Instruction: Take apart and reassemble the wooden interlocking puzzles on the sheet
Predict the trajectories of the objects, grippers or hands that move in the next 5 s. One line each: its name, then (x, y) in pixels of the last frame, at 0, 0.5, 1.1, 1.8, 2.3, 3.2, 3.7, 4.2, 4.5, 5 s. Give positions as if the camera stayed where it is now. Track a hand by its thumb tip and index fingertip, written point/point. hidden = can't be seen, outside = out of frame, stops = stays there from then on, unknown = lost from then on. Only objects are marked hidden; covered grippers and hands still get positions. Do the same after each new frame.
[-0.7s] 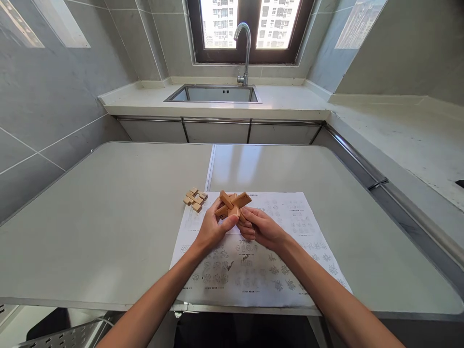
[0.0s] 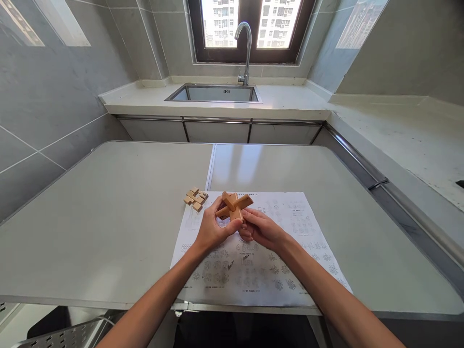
wooden puzzle piece with cross-shaped slot: (233, 206) (245, 201) (249, 201) (249, 199) (235, 202) (220, 197) (228, 206) (225, 206) (219, 193) (218, 197)
wooden puzzle piece with side notch: (239, 204) (245, 195) (246, 195) (244, 195) (240, 201) (251, 191) (251, 191) (249, 192) (248, 192) (240, 201)
slotted wooden puzzle bar: (241, 214) (241, 193) (243, 191) (246, 190) (243, 204) (254, 190) (254, 189) (252, 190) (250, 191) (241, 199)
left hand: (243, 219)/(238, 200) (231, 203)/(232, 214) (233, 204)/(231, 217) (236, 206)/(233, 204) (242, 216)/(233, 191) (232, 203)/(214, 190) (235, 215)/(224, 198) (232, 209)/(229, 205) (219, 206)/(226, 195) (240, 221)/(236, 199)
right hand: (241, 212)/(246, 224) (249, 204)/(253, 215) (252, 202)/(257, 214) (254, 201)/(258, 212) (247, 204)/(255, 218) (260, 196)/(263, 205) (259, 196)/(263, 204) (258, 196)/(264, 207) (257, 197)/(259, 208) (249, 201)/(256, 216)

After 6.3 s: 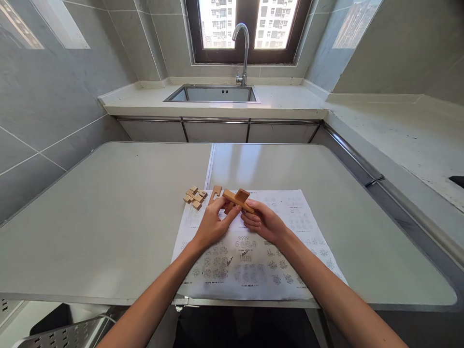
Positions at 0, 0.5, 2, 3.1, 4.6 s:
left hand: (238, 207)/(237, 209) (235, 202)/(235, 214) (230, 196)/(236, 212) (235, 201)/(236, 209) (232, 207)/(231, 210)

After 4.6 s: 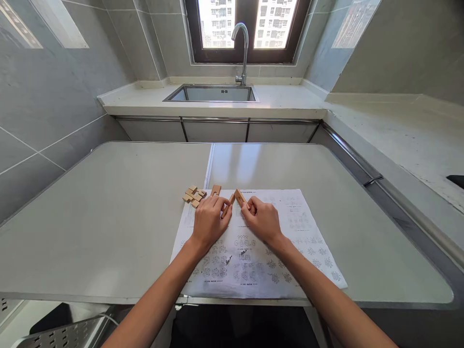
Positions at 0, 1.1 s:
left hand: (231, 206)/(230, 209) (222, 201)/(221, 202)

